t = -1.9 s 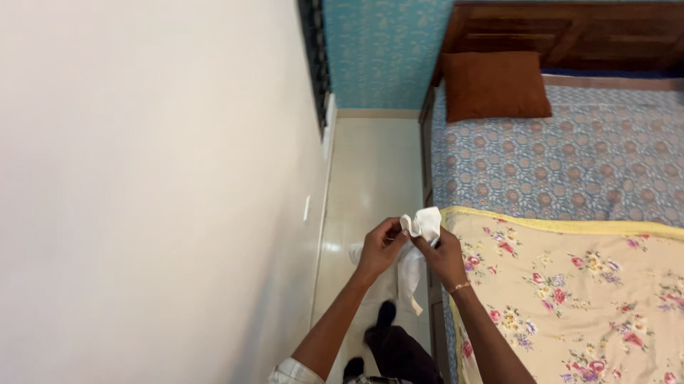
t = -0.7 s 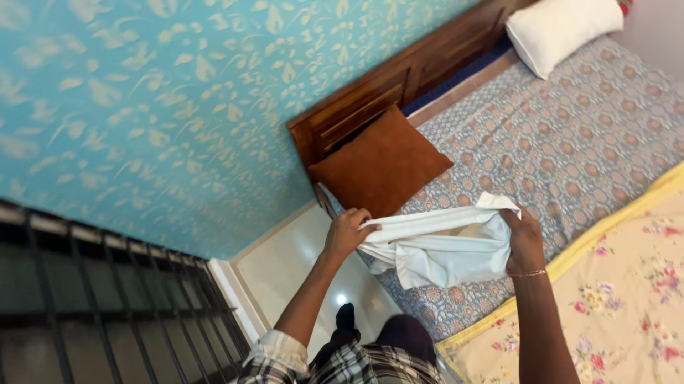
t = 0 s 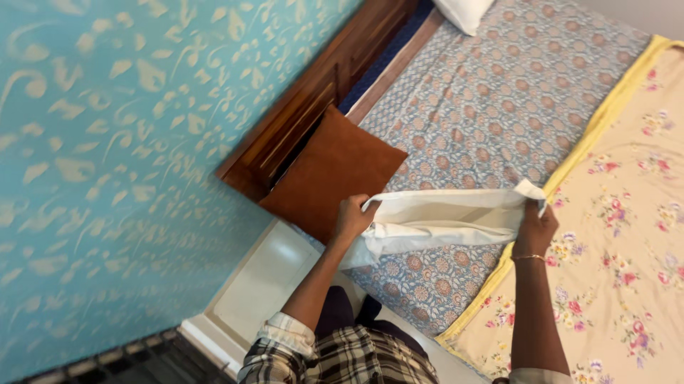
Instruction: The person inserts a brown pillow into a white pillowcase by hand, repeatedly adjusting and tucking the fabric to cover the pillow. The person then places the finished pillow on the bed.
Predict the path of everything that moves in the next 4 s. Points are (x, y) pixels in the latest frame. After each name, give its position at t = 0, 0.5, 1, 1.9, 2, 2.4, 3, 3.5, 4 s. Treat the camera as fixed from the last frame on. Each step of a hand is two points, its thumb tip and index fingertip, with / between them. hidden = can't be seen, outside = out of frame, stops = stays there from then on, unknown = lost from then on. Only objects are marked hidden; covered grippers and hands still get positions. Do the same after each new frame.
white pillowcase: (444, 219) (386, 229) (371, 194) (380, 203) (389, 187) (437, 31) (414, 89) (400, 109) (397, 106)
brown pillow: (331, 174) (331, 174) (331, 174) (331, 174) (331, 174) (331, 174) (331, 174) (331, 174) (343, 162)
left hand: (378, 203)/(370, 206) (395, 200)/(404, 186) (382, 158)/(391, 159) (350, 155)/(352, 148) (369, 129)/(358, 123) outside (350, 105)/(349, 106) (347, 102)/(347, 102) (329, 109)/(338, 108)
right hand: (531, 198)/(524, 198) (400, 214)/(409, 189) (381, 220)/(381, 216) (434, 202)/(440, 193) (451, 175)/(460, 167) (533, 31)/(527, 8) (423, 153)/(422, 148) (403, 161)/(408, 160) (393, 156)/(404, 153)

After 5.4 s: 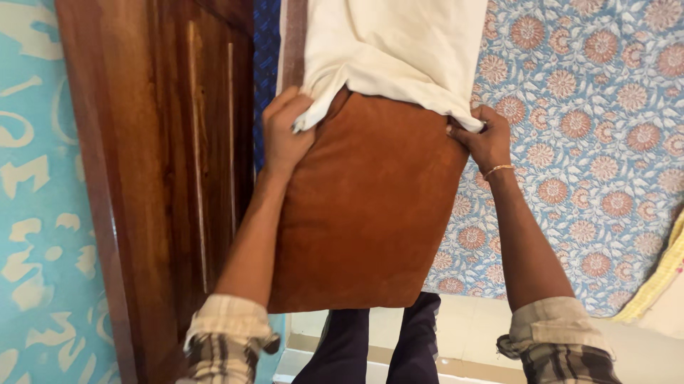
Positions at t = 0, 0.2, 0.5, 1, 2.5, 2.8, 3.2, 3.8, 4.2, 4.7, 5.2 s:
white pillowcase: (395, 48) (389, 56) (397, 53) (391, 69) (387, 124) (376, 113) (389, 120) (452, 208) (427, 247) (363, 271) outside
brown pillow: (366, 201) (359, 207) (363, 201) (361, 214) (367, 257) (349, 231) (361, 243) (326, 237) (358, 261) (398, 280) outside
left hand: (314, 111)/(314, 96) (311, 142)/(301, 121) (316, 124)/(319, 114) (311, 138)/(306, 125) (354, 224)/(359, 217) (313, 155)/(292, 152) (300, 136)/(299, 139) (310, 221)/(316, 204) (300, 213)/(310, 212) (226, 250)/(221, 224) outside
right hand: (448, 130)/(460, 123) (462, 132)/(465, 125) (466, 124)/(486, 133) (453, 158)/(457, 146) (436, 183)/(435, 178) (431, 175)/(438, 171) (436, 195)/(440, 186) (519, 274)/(549, 245) (497, 296)/(507, 279) (464, 329)/(477, 306) outside

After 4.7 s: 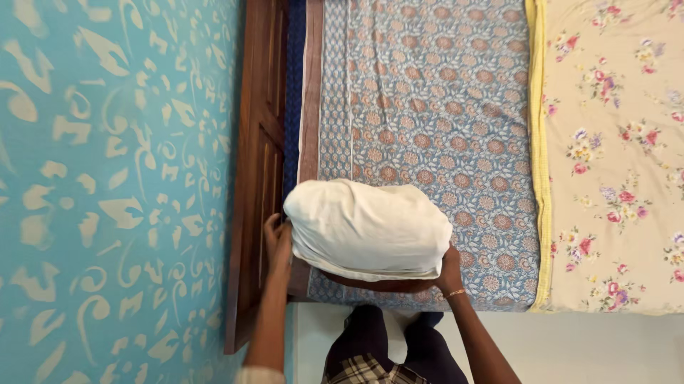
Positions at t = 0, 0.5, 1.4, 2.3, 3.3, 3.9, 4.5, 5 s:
white pillowcase: (368, 228) (454, 242) (394, 241) (534, 218) (535, 152) (579, 180) (541, 232) (538, 251)
brown pillow: (379, 285) (543, 340) (529, 300) (610, 335) (513, 305) (525, 304) (510, 355) (496, 356)
left hand: (289, 221)/(279, 216) (432, 262)/(402, 223) (431, 294)/(398, 268) (483, 376)/(471, 251) (435, 259)/(423, 233) (478, 242)/(485, 239) (527, 250)/(533, 237) (559, 303)/(556, 279)
right hand: (423, 253)/(428, 241) (426, 302)/(419, 292) (459, 297)/(462, 285) (491, 340)/(502, 340) (638, 262)/(643, 215) (649, 265)/(671, 234) (589, 309)/(612, 271) (551, 285)/(596, 245)

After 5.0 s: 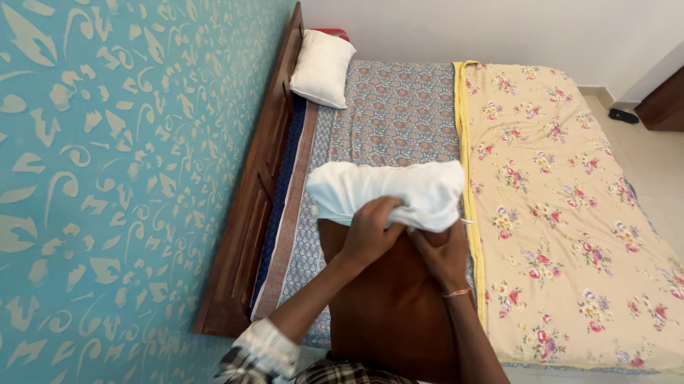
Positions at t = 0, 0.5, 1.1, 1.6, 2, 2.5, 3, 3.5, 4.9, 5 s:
white pillowcase: (387, 188) (385, 217) (367, 214) (408, 193) (410, 178) (414, 157) (383, 163) (353, 182) (412, 192) (403, 196)
brown pillow: (390, 290) (408, 310) (405, 303) (356, 271) (402, 284) (402, 270) (390, 266) (382, 296) (421, 308) (414, 310)
left hand: (403, 219)/(399, 205) (414, 286)/(403, 269) (404, 254)/(391, 261) (436, 285)/(434, 278) (338, 210)/(342, 208) (320, 197)/(315, 171) (350, 201)/(346, 190) (383, 211)/(375, 216) (366, 274)/(366, 262) (364, 269)/(362, 258)
right hand: (415, 232)/(439, 209) (432, 228)/(449, 216) (411, 289)/(435, 236) (430, 253)/(436, 241) (449, 236)/(451, 221) (482, 226)/(487, 200) (455, 235)/(466, 216) (390, 245)/(397, 211) (476, 223)/(498, 221) (470, 228)/(485, 217)

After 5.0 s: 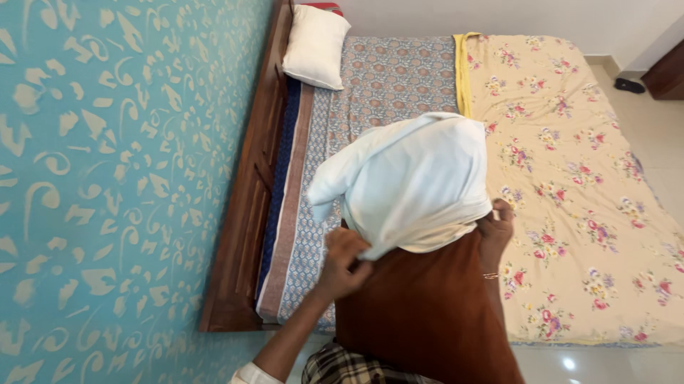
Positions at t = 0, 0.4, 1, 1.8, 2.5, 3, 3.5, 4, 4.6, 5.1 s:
white pillowcase: (408, 181) (445, 158) (392, 165) (405, 167) (406, 220) (397, 188) (393, 202) (391, 216) (406, 196) (396, 171)
brown pillow: (419, 297) (423, 278) (383, 276) (391, 283) (373, 315) (372, 288) (384, 300) (384, 316) (392, 306) (393, 273)
left hand: (368, 256)/(366, 246) (347, 209)/(343, 177) (392, 233)/(376, 206) (412, 238)/(390, 210) (363, 233)/(355, 226) (356, 233)/(361, 214) (378, 270)/(372, 258) (391, 285)/(380, 272) (371, 250)/(353, 254) (342, 216)/(329, 195)
right hand: (477, 214)/(492, 203) (490, 209)/(489, 192) (410, 219)/(415, 193) (414, 191)/(418, 169) (378, 271)/(376, 274) (386, 244)/(389, 245) (392, 246)/(400, 241) (397, 287)/(394, 282) (434, 249)/(423, 244) (440, 238)/(444, 236)

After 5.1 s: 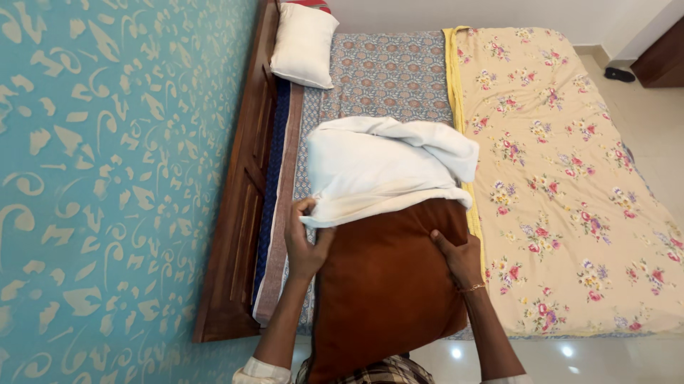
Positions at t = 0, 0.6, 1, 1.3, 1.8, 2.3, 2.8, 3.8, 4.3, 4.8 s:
white pillowcase: (385, 171) (379, 220) (348, 196) (373, 228) (357, 206) (401, 181) (370, 188) (367, 157) (379, 185) (345, 210)
brown pillow: (387, 272) (424, 325) (381, 308) (353, 323) (389, 300) (349, 264) (379, 282) (374, 252) (401, 300) (403, 298)
left hand: (332, 219)/(319, 198) (412, 307)/(407, 293) (420, 199)/(413, 194) (448, 306)/(445, 295) (394, 239)/(398, 235) (436, 272)/(432, 258) (372, 220)/(372, 215) (332, 205)/(312, 190) (404, 235)/(399, 234) (374, 265)/(367, 279)
right hand: (433, 234)/(437, 231) (430, 242)/(432, 238) (399, 254)/(408, 227) (398, 260)/(412, 232) (413, 292)/(430, 245) (396, 264)/(404, 244) (406, 279)/(404, 240) (422, 227)/(424, 223) (427, 236)/(439, 228) (428, 263)/(436, 225)

